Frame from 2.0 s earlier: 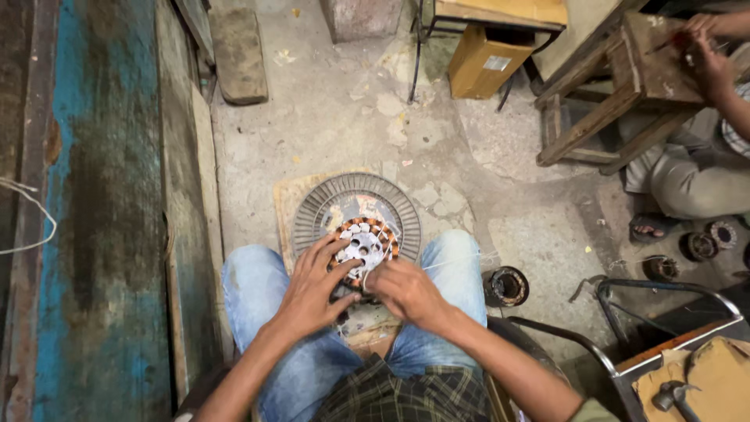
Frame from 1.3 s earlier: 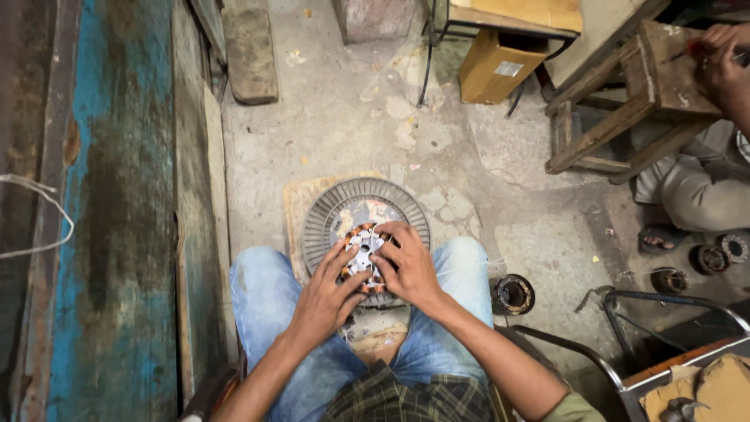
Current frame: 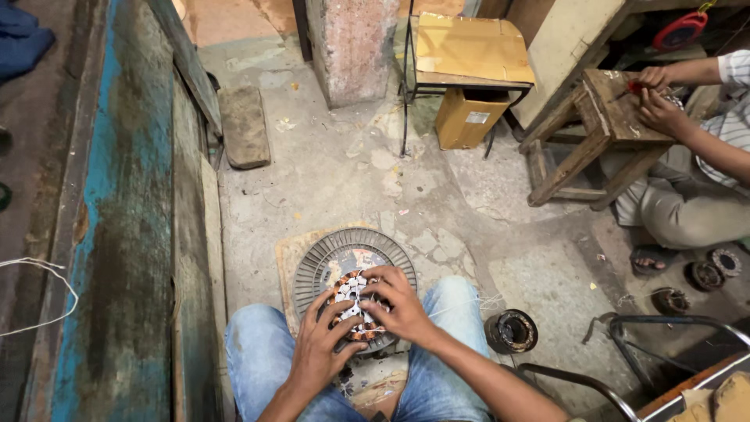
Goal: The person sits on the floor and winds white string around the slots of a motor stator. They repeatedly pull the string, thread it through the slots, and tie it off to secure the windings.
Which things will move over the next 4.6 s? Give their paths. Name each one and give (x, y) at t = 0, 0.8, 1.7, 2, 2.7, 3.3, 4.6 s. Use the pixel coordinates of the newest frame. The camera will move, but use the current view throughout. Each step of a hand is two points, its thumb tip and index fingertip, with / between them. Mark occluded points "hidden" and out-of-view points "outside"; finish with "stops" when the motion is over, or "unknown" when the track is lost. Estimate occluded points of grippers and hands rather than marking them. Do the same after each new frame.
white string: (357, 300) (452, 307) (381, 357) (376, 358) (409, 344) (380, 351) (311, 323)
left hand: (364, 348)/(358, 319) (363, 348)/(359, 322) (368, 344)/(362, 318) (365, 340)/(365, 313) (370, 340)/(369, 315) (317, 377)/(324, 380) (198, 351)/(186, 346)
right hand: (364, 305)/(366, 293) (518, 290)/(518, 290) (396, 380)/(397, 373) (388, 400)/(389, 397) (369, 378)/(371, 395) (431, 332)/(432, 327) (454, 287)/(453, 284)

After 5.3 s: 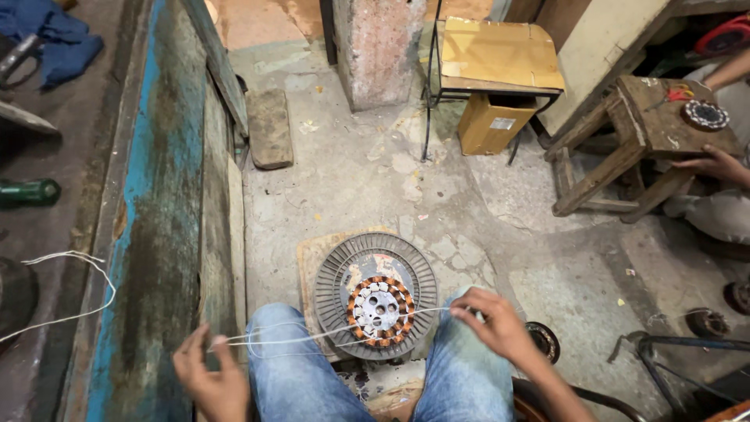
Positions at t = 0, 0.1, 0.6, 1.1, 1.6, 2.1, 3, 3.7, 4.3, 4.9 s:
white string: (328, 333) (329, 337) (329, 323) (344, 337) (292, 333) (292, 334) (294, 325) (309, 339) (299, 335) (290, 330)
left hand: (219, 337)/(212, 325) (286, 343)/(268, 324) (231, 333)/(232, 326) (301, 350)/(311, 348) (374, 387)/(379, 372) (353, 361)/(349, 346) (298, 348)/(302, 345) (226, 344)/(224, 338) (283, 343)/(297, 345) (376, 390)/(378, 371)
right hand: (452, 316)/(450, 315) (427, 342)/(425, 340) (442, 320)/(440, 315) (428, 346)/(426, 341) (403, 390)/(404, 385) (405, 384)/(404, 380) (434, 342)/(433, 339) (445, 330)/(443, 326) (451, 327)/(446, 322) (438, 331)/(424, 327)

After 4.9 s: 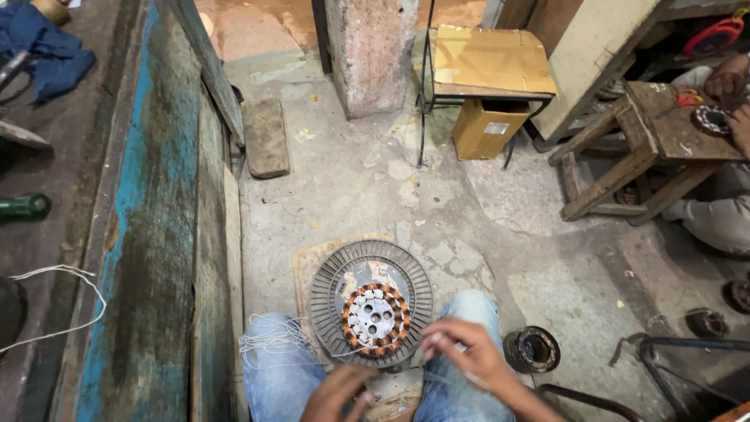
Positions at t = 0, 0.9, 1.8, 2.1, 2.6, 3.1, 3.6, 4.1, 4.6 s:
left hand: (371, 401)/(374, 381) (373, 388)/(370, 379) (371, 348)/(367, 348) (368, 349)/(362, 346) (363, 350)/(359, 340) (363, 349)/(357, 340) (364, 348)/(358, 340) (364, 348)/(359, 336) (367, 357)/(370, 344)
right hand: (433, 339)/(419, 336) (390, 390)/(386, 377) (406, 360)/(407, 351) (391, 347)/(395, 342) (398, 318)/(400, 318) (398, 319)/(402, 320) (406, 308)/(408, 308) (394, 312)/(397, 309) (385, 331)/(384, 320)

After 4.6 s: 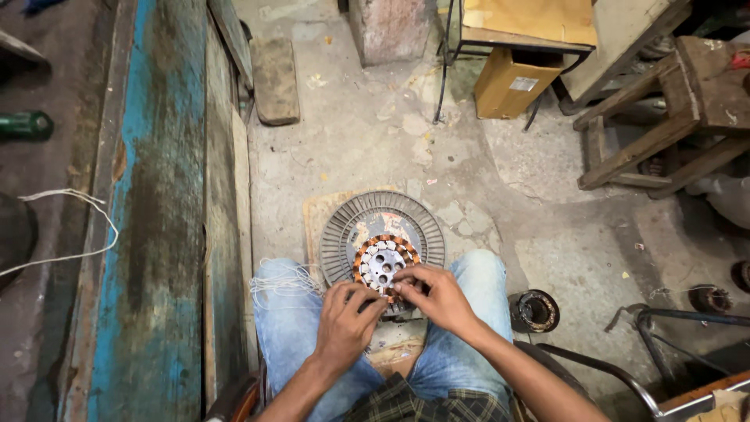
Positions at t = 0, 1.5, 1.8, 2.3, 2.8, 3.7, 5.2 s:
white string: (287, 282) (371, 299) (405, 288) (394, 299) (394, 291) (406, 306) (416, 288)
left hand: (380, 312)/(384, 300) (386, 321)/(390, 329) (379, 321)/(384, 325) (384, 320)/(387, 325) (386, 327)/(391, 327) (375, 324)/(385, 325) (380, 322)/(388, 320)
right hand: (399, 288)/(398, 278) (452, 317)/(450, 291) (631, 262)/(617, 244) (460, 323)/(447, 323) (512, 261)/(503, 240) (450, 351)/(460, 346) (499, 301)/(488, 305)

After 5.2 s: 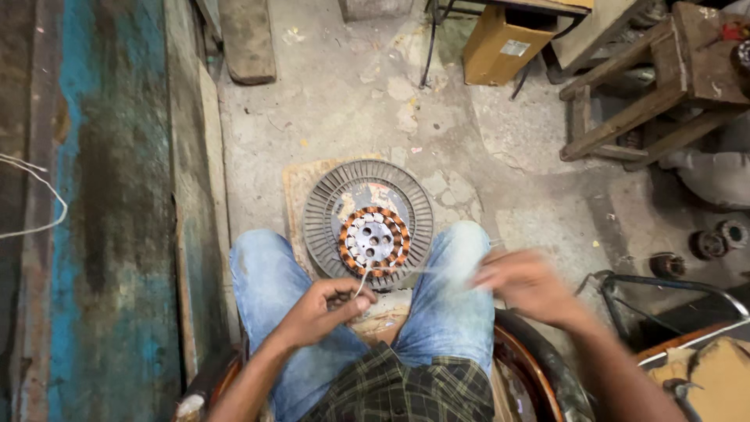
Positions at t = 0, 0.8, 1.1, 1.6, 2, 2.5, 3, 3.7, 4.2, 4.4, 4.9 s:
white string: (404, 271) (416, 269) (390, 264) (379, 233) (378, 238) (412, 263) (505, 254) (392, 299) (372, 297) (373, 295) (372, 290)
left hand: (367, 307)/(374, 304) (355, 275)/(357, 259) (370, 281)/(366, 252) (373, 283)/(371, 257) (376, 288)/(376, 256) (382, 286)/(374, 257) (379, 285)/(375, 259) (372, 286)/(373, 259) stops
right hand: (490, 285)/(478, 289) (391, 296)/(381, 284) (389, 284)/(391, 277) (382, 250)/(391, 244) (381, 248)/(388, 244) (431, 245)/(441, 215) (640, 234)/(625, 234) (402, 330)/(415, 322) (391, 309)/(393, 339) (388, 310)/(389, 341) (391, 303)/(391, 333)

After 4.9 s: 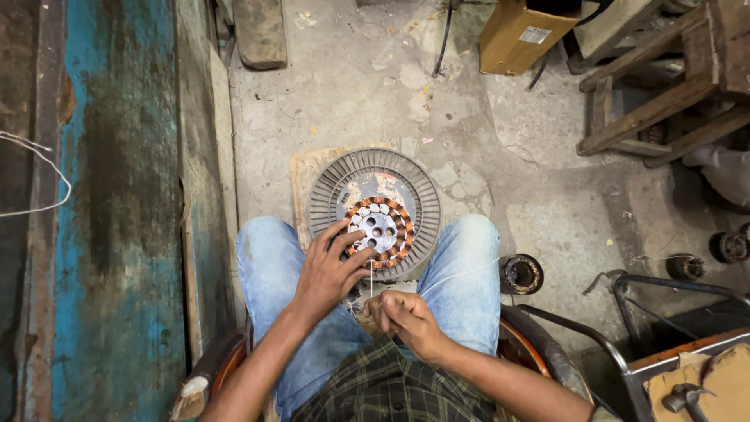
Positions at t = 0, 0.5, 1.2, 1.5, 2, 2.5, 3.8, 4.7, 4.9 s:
white string: (371, 282) (369, 288) (396, 312) (394, 295) (402, 301) (334, 256) (339, 260) (306, 266) (285, 263)
copper-wound motor stator: (379, 232) (380, 236) (379, 250) stops
left hand: (368, 275)/(372, 252) (369, 279)/(372, 253) (367, 331)/(364, 320) (352, 327)/(352, 325) (346, 317)/(347, 297) (199, 254)/(206, 249) (234, 262)/(238, 254) (264, 283)/(205, 262) (381, 355)/(382, 342)
right hand: (391, 297)/(389, 326) (379, 314)/(375, 339) (431, 293)/(434, 306) (442, 274)/(441, 271) (411, 327)/(411, 322) (459, 268)/(458, 265) (457, 278)/(457, 270) (420, 294)/(420, 290) (398, 343)/(399, 336)

